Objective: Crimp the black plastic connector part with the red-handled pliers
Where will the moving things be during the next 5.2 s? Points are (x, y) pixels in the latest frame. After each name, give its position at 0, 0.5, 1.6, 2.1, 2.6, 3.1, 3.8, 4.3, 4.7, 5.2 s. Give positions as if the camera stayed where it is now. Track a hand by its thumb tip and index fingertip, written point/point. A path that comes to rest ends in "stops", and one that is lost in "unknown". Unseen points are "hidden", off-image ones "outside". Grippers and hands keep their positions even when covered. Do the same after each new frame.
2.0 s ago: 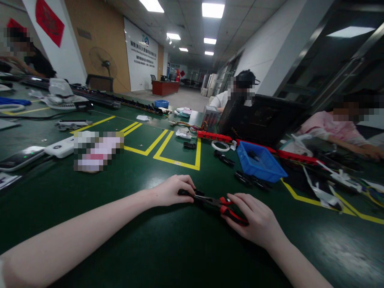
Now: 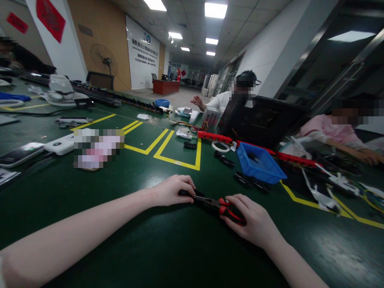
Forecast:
red-handled needle-nose pliers: (221, 206) (222, 206) (224, 206) (223, 205) (225, 204) (227, 196) (223, 193) (225, 196) stops
right hand: (226, 214)/(224, 199) (226, 214)/(225, 199) (228, 214)/(228, 197) (227, 213)/(227, 196) (231, 212)/(230, 194) (231, 203)/(231, 187) (230, 202)/(224, 191) (224, 204)/(224, 188) (227, 205)/(229, 187) (231, 204)/(236, 189)

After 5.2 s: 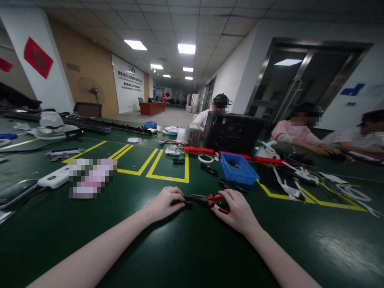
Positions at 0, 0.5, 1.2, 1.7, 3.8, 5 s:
red-handled needle-nose pliers: (211, 200) (209, 207) (209, 196) (213, 199) (208, 206) (208, 210)
black plastic connector part: (182, 202) (183, 206) (183, 208) (183, 208) (183, 208) (179, 212)
left hand: (185, 205)/(187, 205) (184, 211)/(186, 209) (229, 249)/(234, 219) (240, 273)/(250, 259) unknown
right hand: (215, 207)/(218, 193) (213, 213)/(215, 199) (217, 203)/(218, 191) (214, 203)/(221, 193) (212, 211)/(214, 196) (211, 215)/(213, 202)

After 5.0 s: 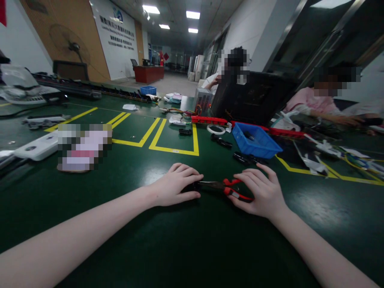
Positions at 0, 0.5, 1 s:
left hand: (201, 194)/(207, 178) (201, 202)/(206, 179) (199, 204)/(201, 183)

